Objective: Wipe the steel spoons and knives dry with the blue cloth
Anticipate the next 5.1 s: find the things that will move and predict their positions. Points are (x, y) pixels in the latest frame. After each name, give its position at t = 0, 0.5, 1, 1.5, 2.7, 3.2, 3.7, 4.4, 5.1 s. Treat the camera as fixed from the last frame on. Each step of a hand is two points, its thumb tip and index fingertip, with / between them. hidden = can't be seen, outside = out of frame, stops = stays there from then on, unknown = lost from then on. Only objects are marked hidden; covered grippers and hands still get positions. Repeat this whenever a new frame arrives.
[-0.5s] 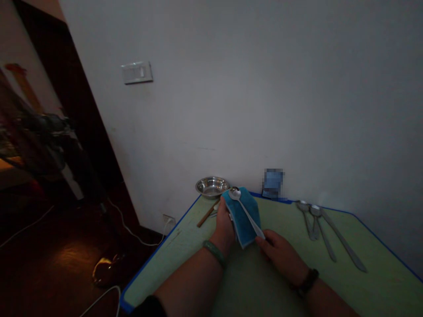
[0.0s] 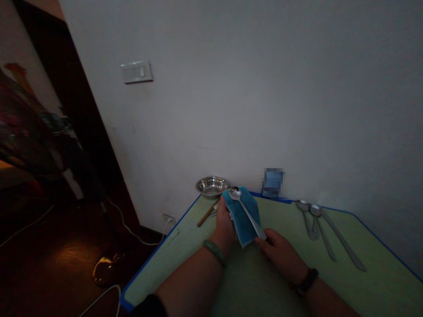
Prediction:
right hand: (257, 238)/(257, 244) (257, 236)/(257, 244) (257, 236)/(258, 246) (257, 235)/(259, 246) (259, 233)/(263, 244) (259, 232)/(262, 242) (259, 233)/(265, 245) (260, 233)/(264, 247) (260, 234)/(265, 250)

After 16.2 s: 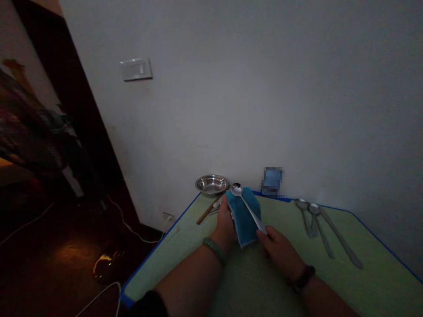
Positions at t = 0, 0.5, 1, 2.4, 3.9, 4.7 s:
long steel spoon: (250, 209) (250, 209) (252, 207) (253, 208) (260, 206) (252, 210)
left hand: (231, 195)/(247, 202) (229, 194)/(249, 199) (228, 194)/(247, 197) (229, 195)/(245, 201) (231, 194)/(244, 198) (238, 206)/(246, 203)
right hand: (258, 230)/(259, 240) (258, 230)/(260, 242) (263, 225)/(262, 233) (264, 224)/(259, 237) (273, 220)/(265, 227) (264, 226)/(265, 239)

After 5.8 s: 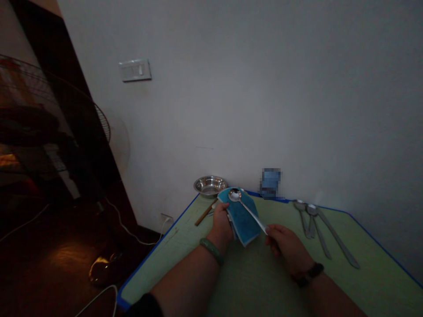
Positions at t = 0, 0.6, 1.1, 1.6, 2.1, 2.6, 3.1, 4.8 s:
long steel spoon: (250, 212) (249, 214) (266, 212) (290, 217) (303, 220) (304, 221) stops
right hand: (267, 228)/(267, 239) (264, 230)/(267, 242) (275, 221)/(275, 230) (291, 218)/(290, 225) (299, 219)/(298, 226) (303, 220)/(301, 225) (306, 219)/(304, 225) (284, 221)/(281, 214)

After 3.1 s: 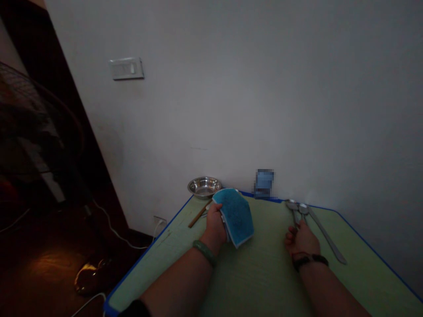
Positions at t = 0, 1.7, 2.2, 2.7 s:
left hand: (224, 204)/(235, 201) (223, 203)/(232, 201) (216, 204)/(224, 201) (217, 203)/(225, 200)
right hand: (297, 218)/(295, 224) (276, 220)/(274, 213) (254, 225)/(253, 218) (251, 219)/(250, 225)

